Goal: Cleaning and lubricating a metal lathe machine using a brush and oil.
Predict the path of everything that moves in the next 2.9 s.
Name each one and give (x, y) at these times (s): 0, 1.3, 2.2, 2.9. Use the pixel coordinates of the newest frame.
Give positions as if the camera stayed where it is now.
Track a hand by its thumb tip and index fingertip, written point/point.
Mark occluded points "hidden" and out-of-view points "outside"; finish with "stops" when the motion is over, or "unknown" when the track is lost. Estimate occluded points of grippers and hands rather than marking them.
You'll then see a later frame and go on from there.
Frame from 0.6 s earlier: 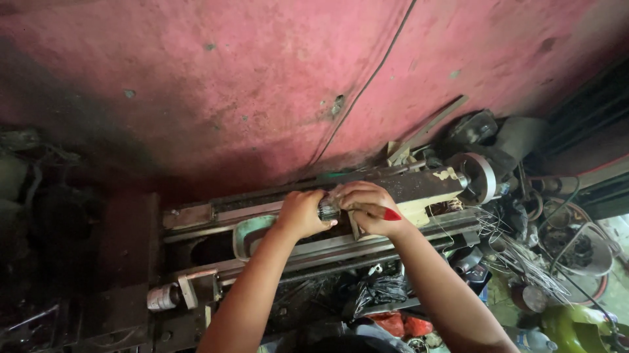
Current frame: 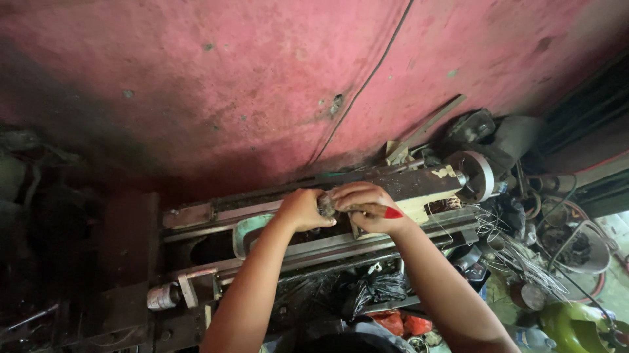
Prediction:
wooden brush with red tip: (378, 210) (371, 220) (365, 196) (361, 200)
right hand: (348, 210)/(339, 212) (347, 221)/(337, 223) (341, 212)/(334, 203) (334, 213)/(335, 199)

